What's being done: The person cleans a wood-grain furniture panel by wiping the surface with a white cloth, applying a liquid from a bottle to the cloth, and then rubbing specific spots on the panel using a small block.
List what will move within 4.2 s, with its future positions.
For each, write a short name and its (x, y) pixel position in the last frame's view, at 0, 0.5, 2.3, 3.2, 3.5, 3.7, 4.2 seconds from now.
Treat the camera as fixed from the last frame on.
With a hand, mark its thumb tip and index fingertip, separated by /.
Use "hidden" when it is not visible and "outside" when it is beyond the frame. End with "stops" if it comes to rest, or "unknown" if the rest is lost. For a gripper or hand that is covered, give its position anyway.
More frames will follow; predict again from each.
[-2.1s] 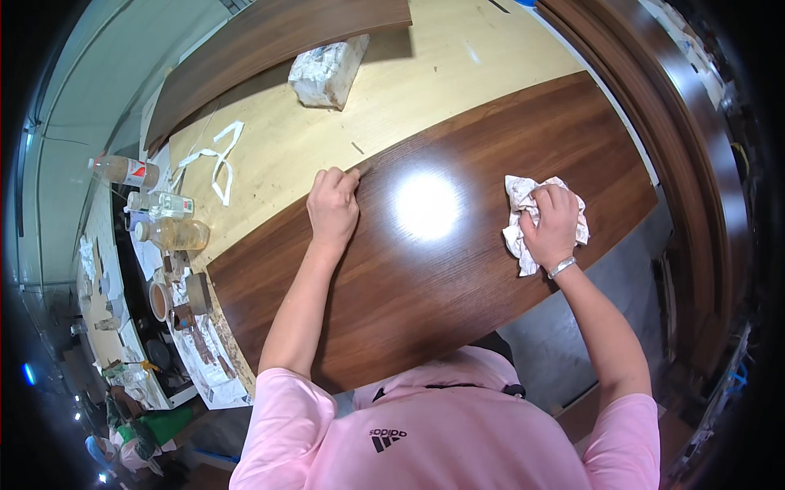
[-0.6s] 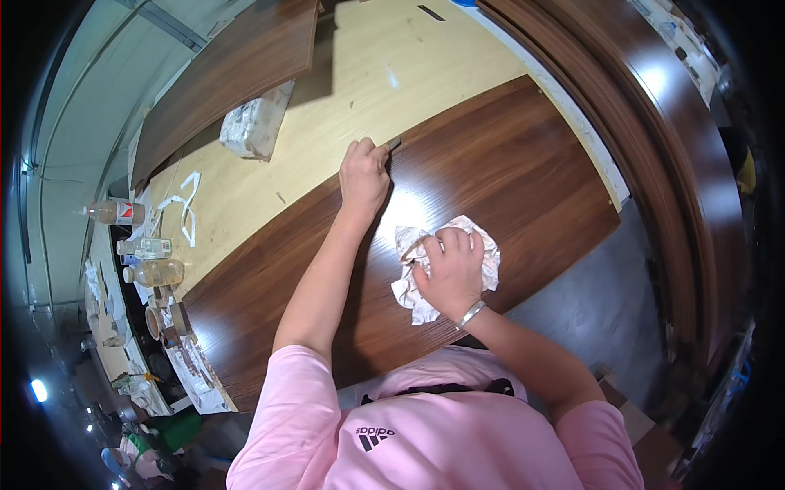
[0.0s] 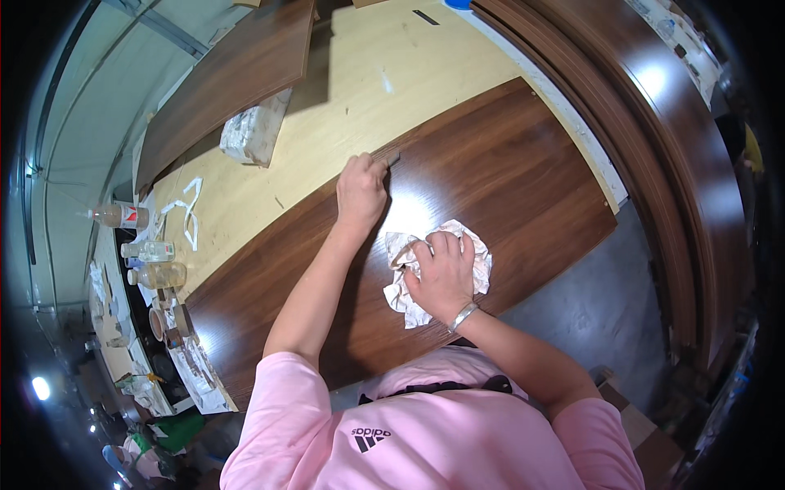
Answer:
small flat gray scraper: (390, 159) (381, 153) (380, 148) (386, 161) (281, 212) (296, 226) (282, 222)
left hand: (379, 172)/(382, 168) (368, 161)/(372, 157) (367, 154)/(374, 146) (376, 171)/(381, 166) (279, 224)/(283, 217) (286, 242)/(288, 235) (278, 231)/(278, 221)
right hand: (410, 271)/(416, 248) (411, 270)/(416, 247) (412, 268)/(418, 248) (415, 269)/(423, 248) (421, 265)/(429, 244) (422, 263)/(430, 245) (427, 261)/(433, 243)

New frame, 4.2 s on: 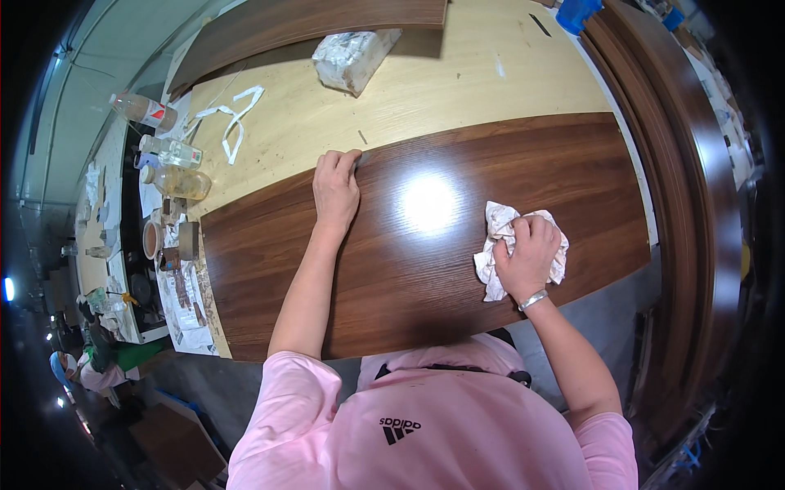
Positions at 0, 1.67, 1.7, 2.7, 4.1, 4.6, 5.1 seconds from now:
stained white cloth: (519, 249) (525, 240) (525, 239) (442, 217) (280, 248) (266, 276) (243, 278)
small flat gray scraper: (361, 158) (228, 229) (231, 226) hidden (202, 283) stops
left hand: (351, 167)/(357, 156) (244, 235)/(240, 232) (243, 231)/(239, 229) (221, 253)/(217, 245) (279, 332)/(277, 303) (254, 337)/(253, 320) (232, 294)/(201, 255)
right hand: (502, 242)/(515, 227) (520, 232)/(531, 218) (521, 231)/(532, 218) (448, 194)/(458, 181) (301, 193)/(303, 199) (298, 260)/(297, 247) (258, 243)/(258, 238)

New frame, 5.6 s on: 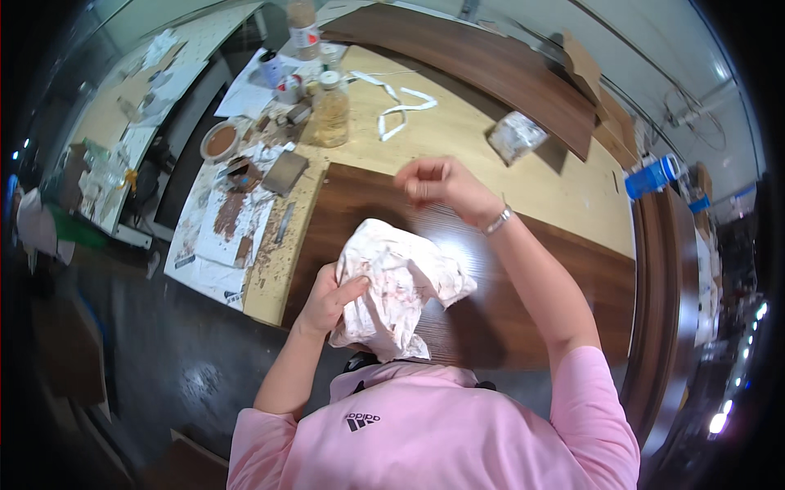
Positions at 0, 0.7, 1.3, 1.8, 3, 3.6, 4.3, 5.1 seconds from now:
stained white cloth: (390, 284) (331, 260) (365, 235) (367, 240) (357, 213) (494, 216) (595, 240) (619, 247)
clear bottle of yellowish liquid: (330, 113) (355, 104) (411, 176) (432, 164) (329, 121) stops
left hand: (366, 284)/(377, 262) (307, 249)/(311, 227) (320, 205)/(338, 194) (322, 209)/(344, 197) (395, 231)/(399, 204) (514, 252)/(525, 223) (604, 275)/(613, 254) (621, 279)/(628, 266)
right hand: (408, 194)/(399, 187) (343, 113)/(359, 86) (415, 185)/(397, 164) (437, 168)/(422, 153) (405, 136)/(415, 113) (598, 324)/(604, 317) (582, 332)/(598, 317) (581, 325)/(593, 313)

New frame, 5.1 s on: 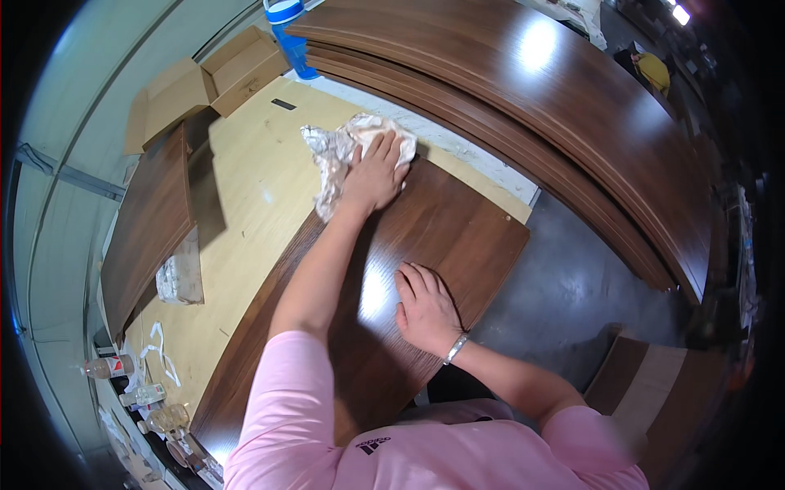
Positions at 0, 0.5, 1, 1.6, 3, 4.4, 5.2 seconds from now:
stained white cloth: (353, 154) (386, 168) (461, 248) (457, 255) (332, 196) (253, 397) outside
dark wood-grain furniture panel: (356, 306) (356, 306) (337, 305) (330, 303) (348, 310) stops
left hand: (403, 168)/(396, 139) (435, 181)/(426, 149) (485, 301)/(508, 262) (478, 310)/(501, 273) (378, 179)/(360, 158) (293, 392)/(289, 380) (300, 483)/(276, 483)
right hand: (401, 308)/(401, 275) (447, 303)/(440, 291) (533, 244)/(529, 241) (513, 221)/(509, 222) (471, 198)/(479, 197) (453, 212)/(453, 188) unknown

